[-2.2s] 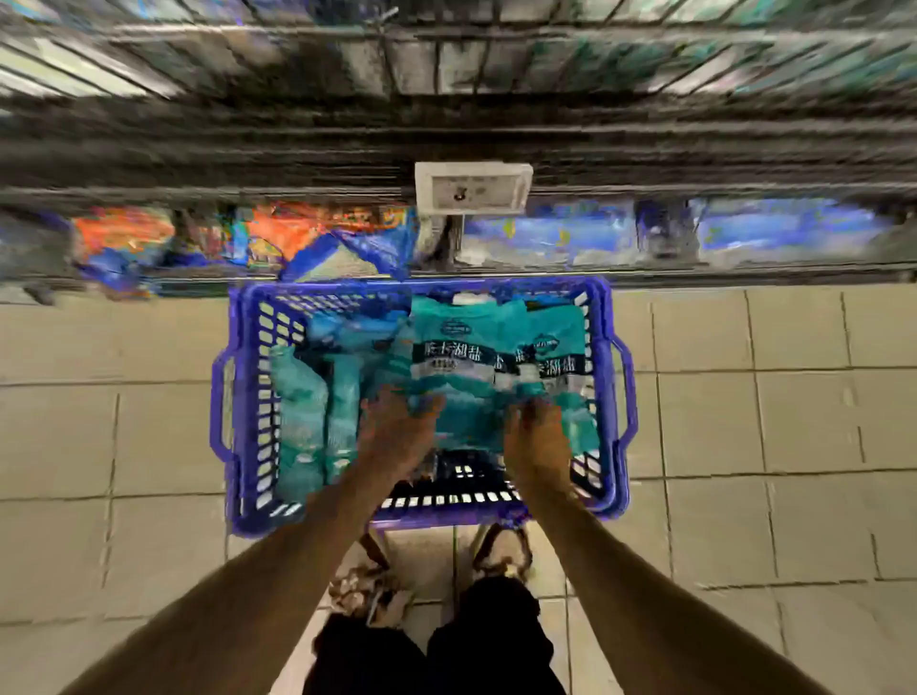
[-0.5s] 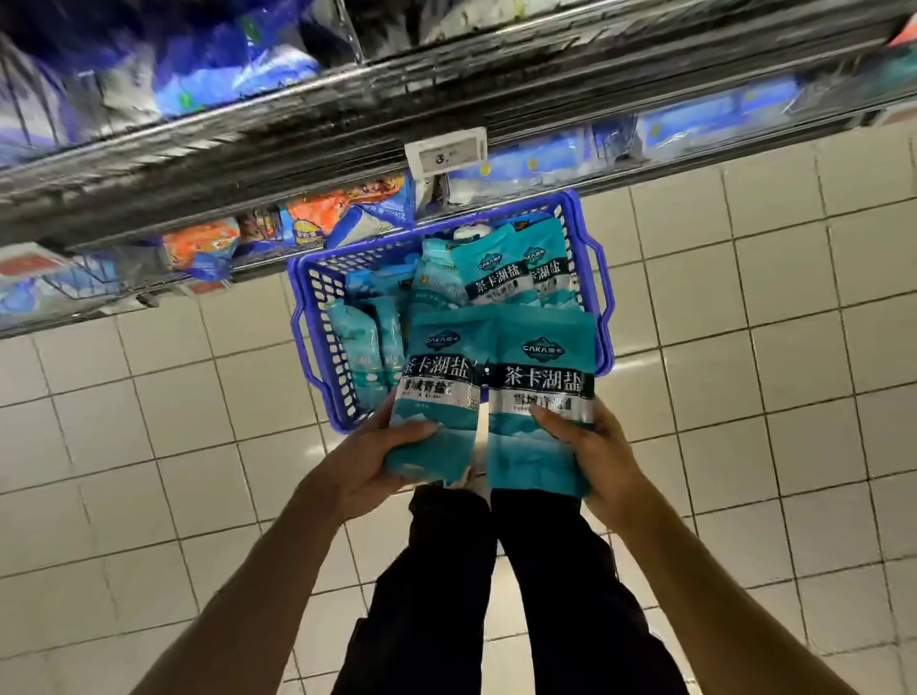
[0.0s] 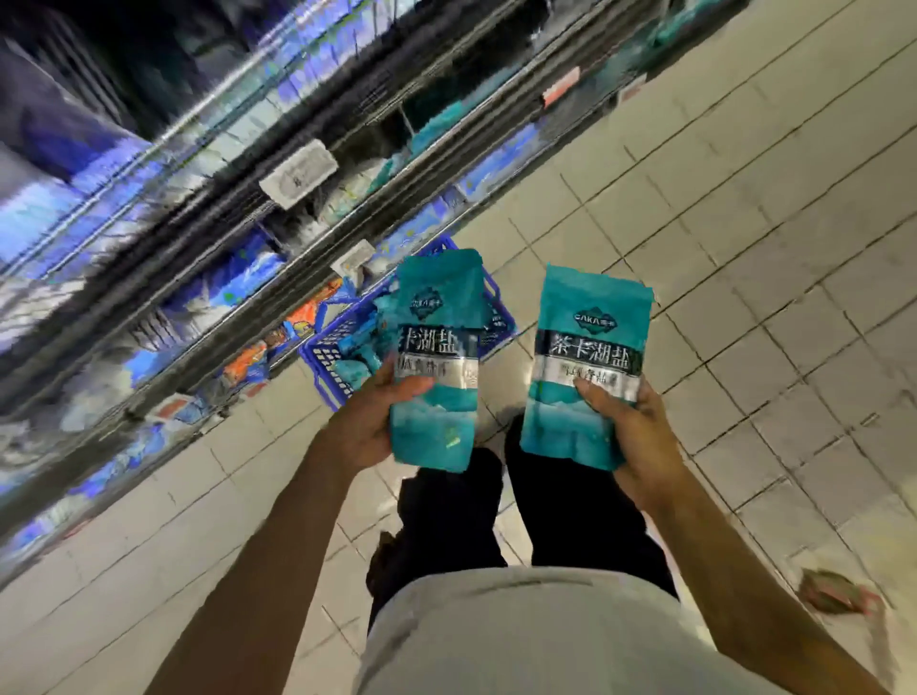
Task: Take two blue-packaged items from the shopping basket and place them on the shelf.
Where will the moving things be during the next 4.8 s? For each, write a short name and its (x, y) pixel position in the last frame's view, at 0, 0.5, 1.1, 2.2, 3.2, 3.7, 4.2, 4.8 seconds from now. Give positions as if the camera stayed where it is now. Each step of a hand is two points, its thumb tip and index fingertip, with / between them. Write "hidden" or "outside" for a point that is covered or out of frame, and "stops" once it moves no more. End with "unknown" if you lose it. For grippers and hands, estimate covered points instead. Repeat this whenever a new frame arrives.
teal CAKA salt pouch with black band: (437, 358) (767, 223) outside outside hidden hidden hidden hidden
teal CAKA salt pouch with black band: (585, 368) outside outside outside hidden hidden hidden hidden
left hand: (435, 396)/(438, 356) (771, 192)/(748, 204) outside outside unknown
right hand: (575, 389)/(576, 365) outside outside outside unknown

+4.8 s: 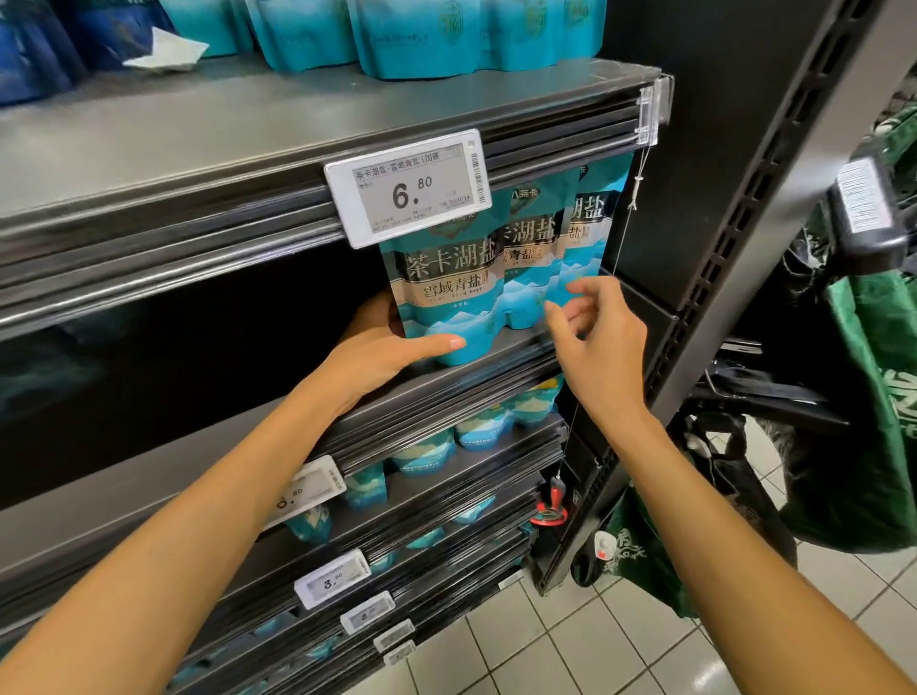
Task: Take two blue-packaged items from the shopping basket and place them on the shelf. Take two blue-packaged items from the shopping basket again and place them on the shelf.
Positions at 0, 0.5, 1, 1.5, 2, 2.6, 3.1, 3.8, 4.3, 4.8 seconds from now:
left hand: (468, 345)/(439, 304) (199, 459)/(233, 454) outside outside outside unknown
right hand: (551, 304)/(567, 292) (470, 430)/(471, 448) outside outside outside outside outside outside outside outside

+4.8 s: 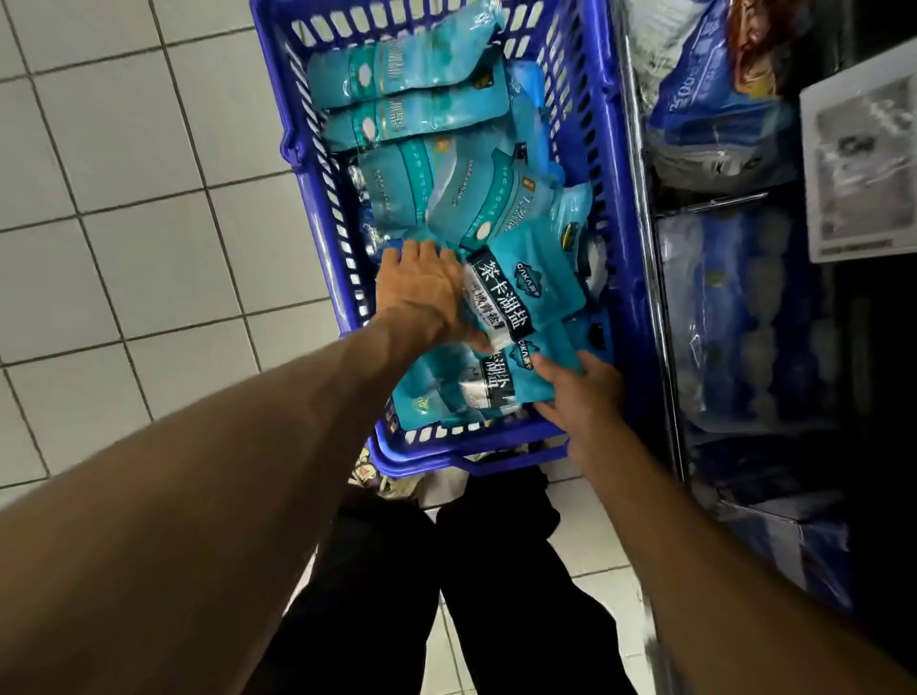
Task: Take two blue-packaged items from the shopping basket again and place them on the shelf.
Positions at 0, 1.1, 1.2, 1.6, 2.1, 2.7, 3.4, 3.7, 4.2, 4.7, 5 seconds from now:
teal CAKA salt pouch with black band: (484, 380) outside hidden hidden hidden hidden hidden hidden hidden hidden hidden
left hand: (495, 349)/(442, 258) (283, 547)/(306, 515) outside/(234, 639) unknown
right hand: (529, 359)/(537, 358) (445, 386)/(451, 373) (428, 416)/(441, 411) unknown

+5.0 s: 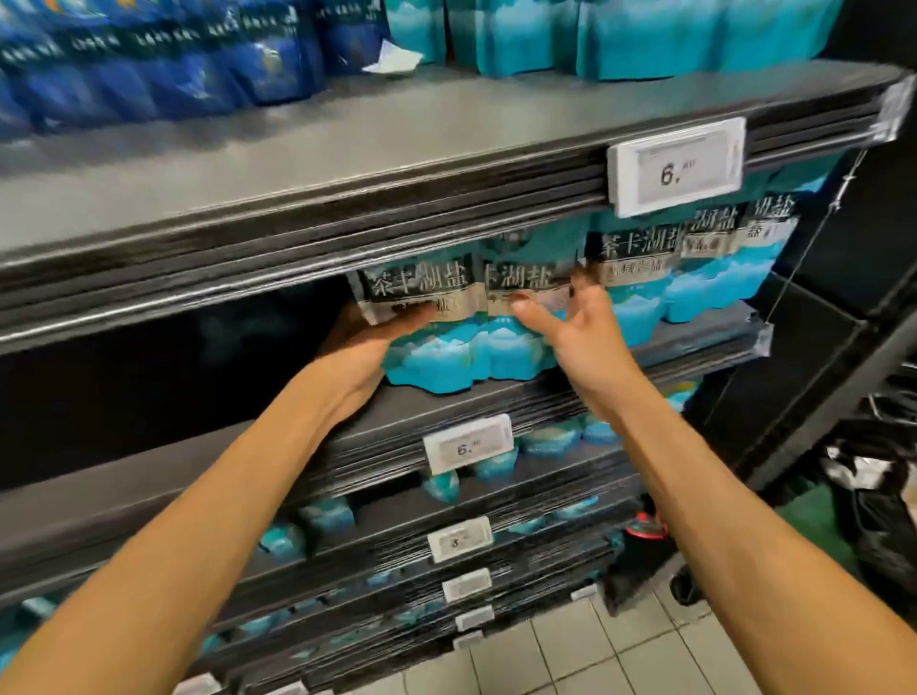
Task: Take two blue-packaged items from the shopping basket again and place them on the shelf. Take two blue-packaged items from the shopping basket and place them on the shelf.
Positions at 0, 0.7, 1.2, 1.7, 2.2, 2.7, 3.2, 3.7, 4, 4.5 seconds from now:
teal CAKA salt pouch with black band: (426, 305) (492, 302) (498, 298) (498, 299) (498, 302) (498, 302) hidden hidden hidden hidden
teal CAKA salt pouch with black band: (526, 294) (575, 288) (583, 288) (581, 289) (581, 289) (581, 289) hidden hidden hidden hidden
left hand: (436, 316)/(429, 308) (512, 313)/(486, 334) (521, 323)/(505, 333) (506, 314)/(482, 337) (463, 339)/(429, 304) (249, 584)/(253, 579) outside outside outside unknown
right hand: (509, 304)/(526, 286) (563, 330)/(602, 311) (568, 340)/(611, 331) (594, 337)/(609, 335) (588, 368)/(594, 374) (471, 538)/(470, 549) outside outside outside outside

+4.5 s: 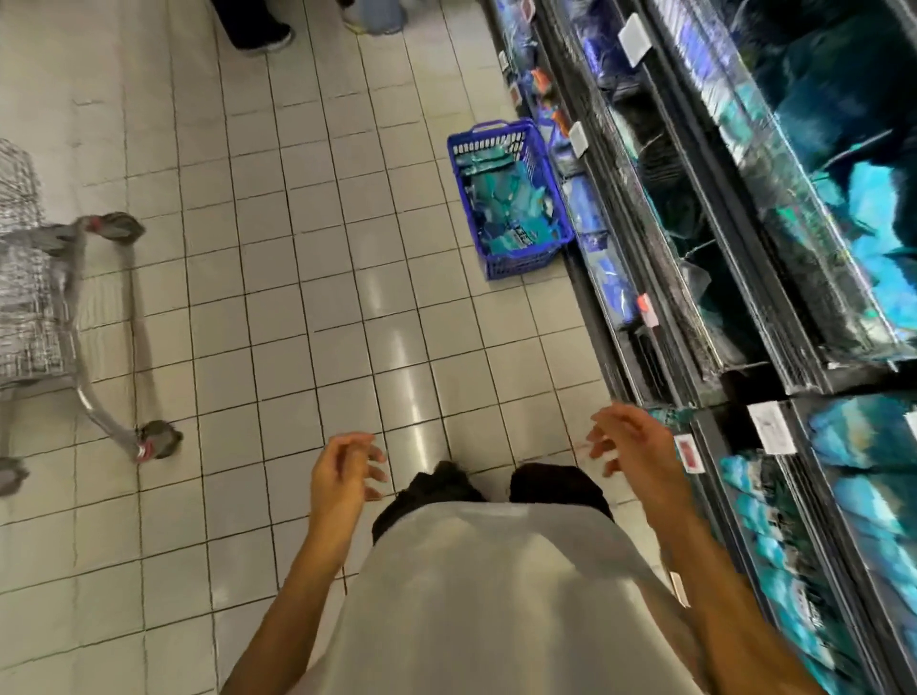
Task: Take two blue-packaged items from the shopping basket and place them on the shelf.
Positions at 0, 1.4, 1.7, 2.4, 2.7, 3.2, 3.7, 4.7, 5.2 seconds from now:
teal CAKA salt pouch with black band: (524, 234) (524, 234) (524, 234) (524, 234) (512, 235) (516, 167) (509, 90) (590, 47) (569, 332)
pale teal glossy salt pouch with gold logo: hidden (519, 184) (519, 184) (519, 184) (520, 191) (511, 173) (483, 76) outside (641, 178)
left hand: (359, 446)/(374, 441) (354, 98)/(364, 103) (416, 109)/(421, 119) (520, 192)/(522, 181) (511, 207)/(515, 197) (493, 196)/(500, 197) (497, 109)/(500, 106) outside (626, 187)/(646, 218)
right hand: (594, 420)/(591, 423) (506, 96)/(501, 92) (513, 146)/(506, 144) (520, 238)/(544, 244) (518, 239)/(529, 237) (532, 164)/(531, 176) (509, 92)/(517, 104) (560, 64)/(579, 85) (542, 320)/(562, 357)

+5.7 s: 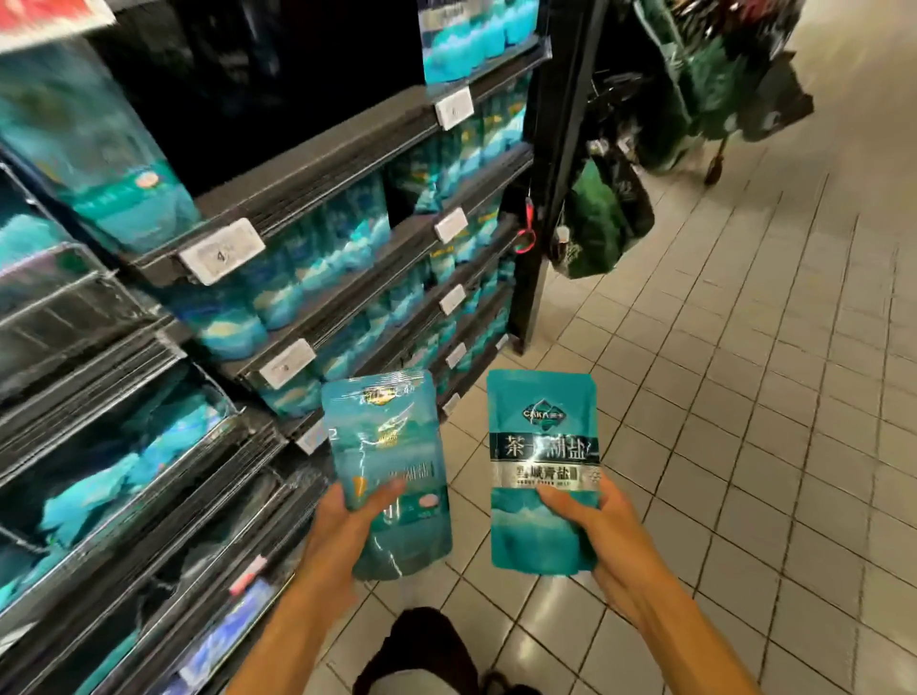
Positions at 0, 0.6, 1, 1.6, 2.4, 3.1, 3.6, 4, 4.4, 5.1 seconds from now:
teal CAKA salt pouch with black band: (543, 470) (473, 209) (440, 91) (396, 51) (397, 55) (398, 54) (404, 57) (415, 51) stops
pale teal glossy salt pouch with gold logo: (388, 473) (377, 184) (349, 80) (252, 91) (252, 88) (252, 88) (252, 88) (252, 88) (252, 88) (219, 112)
left hand: (405, 484)/(394, 463) (395, 203)/(383, 202) (361, 94)/(353, 89) (255, 104)/(239, 82) (262, 134)/(225, 127) (411, 79)/(393, 75) (425, 75)/(395, 80) (434, 79)/(409, 85) (362, 113)/(361, 104) (185, 200)/(214, 204)
right hand: (539, 498)/(544, 467) (471, 217)/(475, 209) (441, 91)/(440, 95) (394, 55)/(403, 44) (400, 70)/(400, 48) (410, 77)/(412, 58) (455, 64)/(455, 55) (450, 66)/(447, 60) (366, 76)/(369, 61) (235, 157)/(219, 138)

